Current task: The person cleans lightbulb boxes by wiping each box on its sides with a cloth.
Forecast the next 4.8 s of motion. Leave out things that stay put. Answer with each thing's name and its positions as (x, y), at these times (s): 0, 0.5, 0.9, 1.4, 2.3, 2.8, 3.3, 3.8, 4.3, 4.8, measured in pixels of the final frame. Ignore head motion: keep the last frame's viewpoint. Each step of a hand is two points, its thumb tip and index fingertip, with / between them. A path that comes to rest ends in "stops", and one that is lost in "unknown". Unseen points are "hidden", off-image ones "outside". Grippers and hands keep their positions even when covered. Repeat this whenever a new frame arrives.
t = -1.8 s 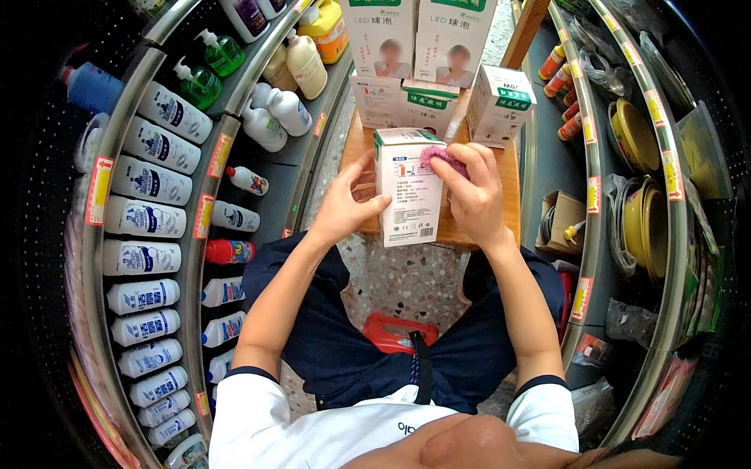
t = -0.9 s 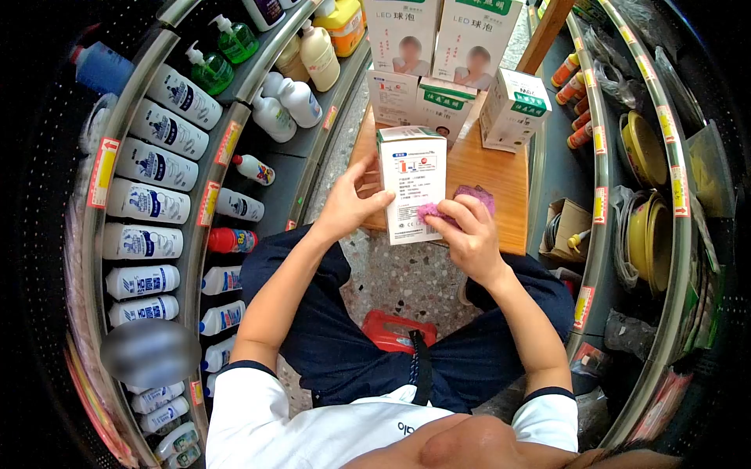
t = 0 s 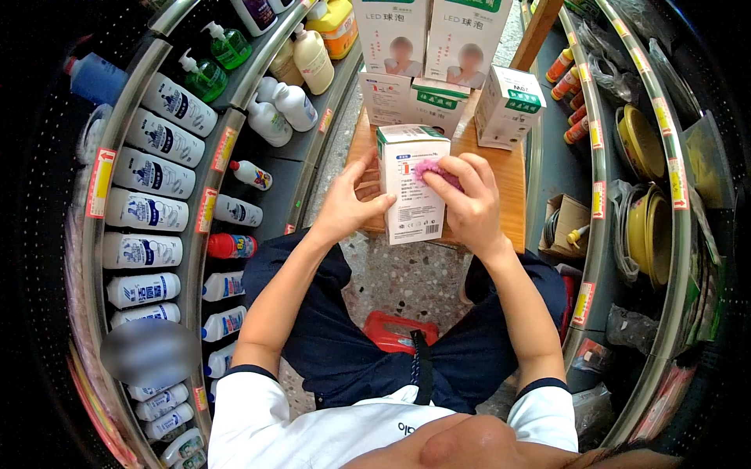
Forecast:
pink-purple cleaning cloth: (434, 172) (433, 155) (423, 199) (448, 208) (423, 163) (440, 208) (441, 207) (423, 164) (406, 180) (424, 209)
left hand: (395, 197)/(377, 151) (394, 199)/(375, 152) (391, 197)/(372, 152) (395, 199)/(375, 152) (401, 202)/(382, 149) (397, 200)/(376, 152) (404, 222)/(376, 151) (413, 225)/(385, 144) (404, 224)/(375, 146) (398, 194)/(379, 153)
right hand: (440, 193)/(429, 174) (441, 177)/(428, 158) (435, 219)/(420, 203) (433, 244)/(421, 230) (430, 184)/(419, 166) (426, 241)/(412, 227) (429, 235)/(417, 220) (430, 189)/(421, 166) (417, 205)/(404, 187) (414, 235)/(400, 218)

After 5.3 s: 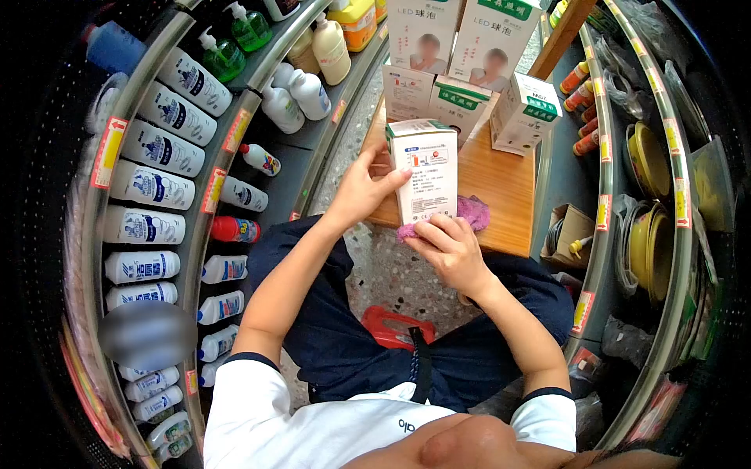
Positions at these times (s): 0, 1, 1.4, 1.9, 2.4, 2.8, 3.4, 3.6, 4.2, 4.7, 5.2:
white and green LED lightbulb box: (425, 174) (409, 154) (420, 159) (413, 156) (400, 143) (464, 141) (535, 161) (535, 159) (533, 129) (526, 116) (526, 116)
pink-purple cleaning cloth: (458, 216) (481, 207) (467, 159) (415, 204) (448, 214) (459, 221) stops
left hand: (408, 172)/(392, 147) (368, 136)/(390, 146) (385, 144)/(415, 149) (368, 141)/(402, 146) (356, 142)/(369, 124) (453, 191)/(416, 116) (515, 202)/(496, 146) (514, 199)/(501, 150) (501, 177)/(500, 146) (473, 166)/(476, 149) (442, 149)/(442, 131)
right hand: (420, 250)/(410, 239) (496, 207)/(495, 184) (471, 188)/(470, 157) (425, 230)/(415, 209) (448, 218)/(446, 203) (482, 205)/(536, 148) (513, 197)/(566, 157) (521, 191)/(559, 144) (522, 149)/(540, 124) (523, 132)/(561, 114) (507, 44)/(546, 18)

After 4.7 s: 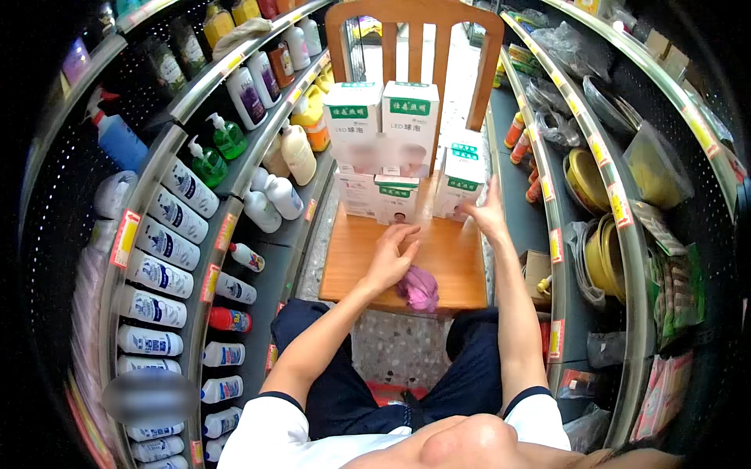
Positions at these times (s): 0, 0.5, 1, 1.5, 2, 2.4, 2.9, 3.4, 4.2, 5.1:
white and green LED lightbulb box: (410, 129) (410, 129) (426, 137) (348, 252) stops
pink-purple cleaning cloth: (418, 288) (418, 288) (418, 288) (418, 288) (418, 288) (418, 288) (445, 304) (407, 317) (426, 337) (417, 255)
left hand: (416, 243)/(417, 228) (387, 235)/(385, 220) (355, 241)/(353, 225) (309, 245)/(304, 229) (289, 248)/(284, 235) (309, 268)/(297, 257) (421, 320)/(417, 318) (394, 290)/(397, 299) (385, 327)/(386, 322) (344, 280)/(323, 220)
right hand: (461, 202)/(492, 174) (419, 138)/(453, 98) (432, 150)/(452, 97) (356, 277)/(367, 205) (389, 259)/(396, 219) (428, 278)/(431, 282) (451, 298)/(448, 300) (426, 332)/(437, 301) (429, 345)/(405, 312) (397, 258)/(388, 235)

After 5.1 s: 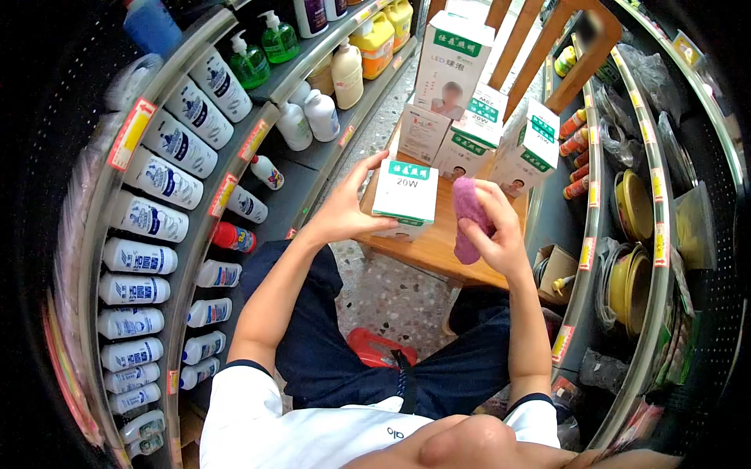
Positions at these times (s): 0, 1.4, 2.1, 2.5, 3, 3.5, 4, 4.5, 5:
white and green LED lightbulb box: (402, 199) (420, 222) (417, 217) (418, 214) (423, 223) stops
pink-purple cleaning cloth: (469, 218) (461, 203) (446, 251) (440, 250) (447, 225) (450, 213) (437, 251) (447, 227) (463, 204)
left hand: (395, 227)/(386, 152) (403, 249)/(408, 184) (402, 248)/(401, 177) (404, 245)/(404, 175) (407, 252)/(411, 187) (404, 255)/(409, 187) (404, 253)/(407, 184) (411, 258)/(418, 193) (407, 255)/(414, 187)
right hand: (466, 220)/(464, 192) (467, 220)/(460, 202) (460, 266)/(445, 255) (454, 264)/(440, 249) (457, 243)/(446, 224) (457, 234)/(448, 214) (450, 267)/(438, 252) (460, 248)/(449, 228) (470, 226)/(465, 205)

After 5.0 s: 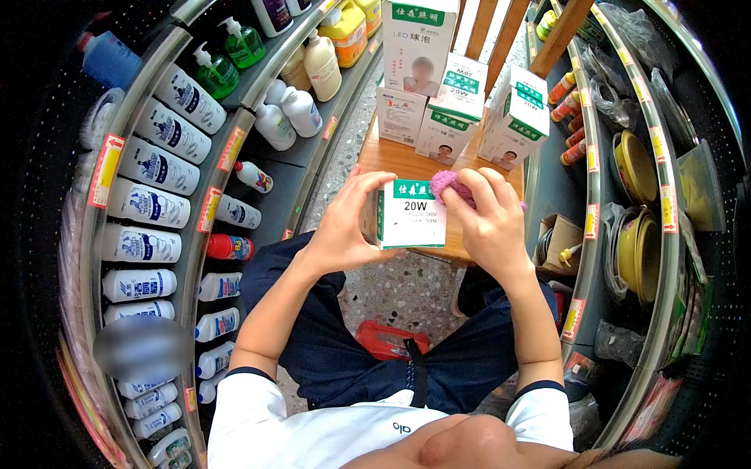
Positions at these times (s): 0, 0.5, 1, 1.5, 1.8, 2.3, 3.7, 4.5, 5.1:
pink-purple cleaning cloth: (451, 185) (455, 195) (428, 208) (422, 247) (443, 244) (418, 245) (412, 199) (468, 215) (413, 205)
left hand: (396, 248)/(392, 175) (400, 247)/(396, 178) (402, 251)/(400, 182) (397, 250)/(393, 179) (399, 248)/(393, 175) (407, 249)/(403, 179) (410, 255)/(387, 167) (407, 249)/(380, 156) (414, 253)/(393, 161)
right hand: (458, 210)/(449, 188) (465, 215)/(451, 193) (440, 236)/(425, 213) (437, 271)/(419, 255) (458, 262)/(443, 249) (436, 272)/(420, 256) (423, 233)/(408, 203) (479, 203)/(471, 176) (434, 225)/(414, 203)

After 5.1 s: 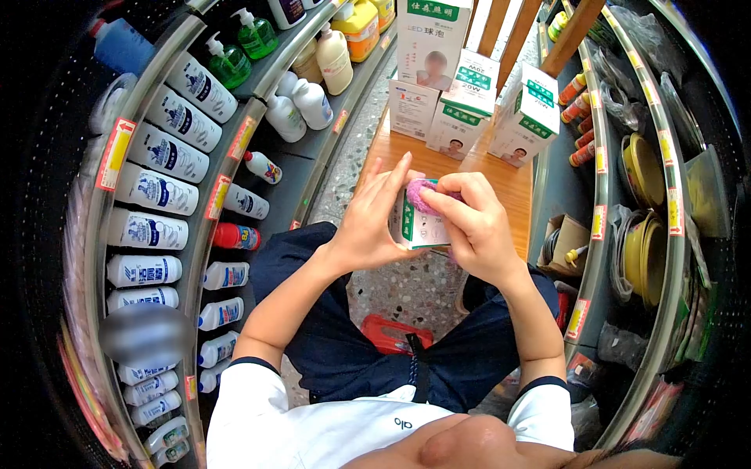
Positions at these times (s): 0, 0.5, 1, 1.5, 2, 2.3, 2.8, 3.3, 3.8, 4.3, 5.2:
white and green LED lightbulb box: (426, 216) (425, 203) (418, 195) (401, 175) (403, 181) (403, 181) (403, 181) (403, 181) (403, 181) (401, 212) (416, 216)
pink-purple cleaning cloth: (425, 195) (408, 238) (444, 229) (486, 226) (474, 237) (449, 272) (409, 264) (430, 281) (479, 253) (500, 233) (451, 178)
left hand: (423, 245)/(405, 151) (415, 237)/(389, 144) (407, 229)/(379, 137) (401, 200)/(360, 126) (401, 211)/(367, 144) (420, 251)/(417, 226) (406, 242)/(411, 243) (416, 262)/(416, 255) (383, 222)/(349, 139) (382, 195)/(381, 169) (402, 202)/(392, 185)
right hand: (444, 216)/(426, 192) (433, 254)/(411, 239) (464, 240)/(445, 228) (494, 208)/(484, 194) (486, 205)/(466, 186) (468, 250)/(453, 231) (455, 241)/(455, 227) (435, 298)/(430, 280) (490, 248)/(491, 210) (499, 223)/(506, 187) (453, 198)/(441, 175)

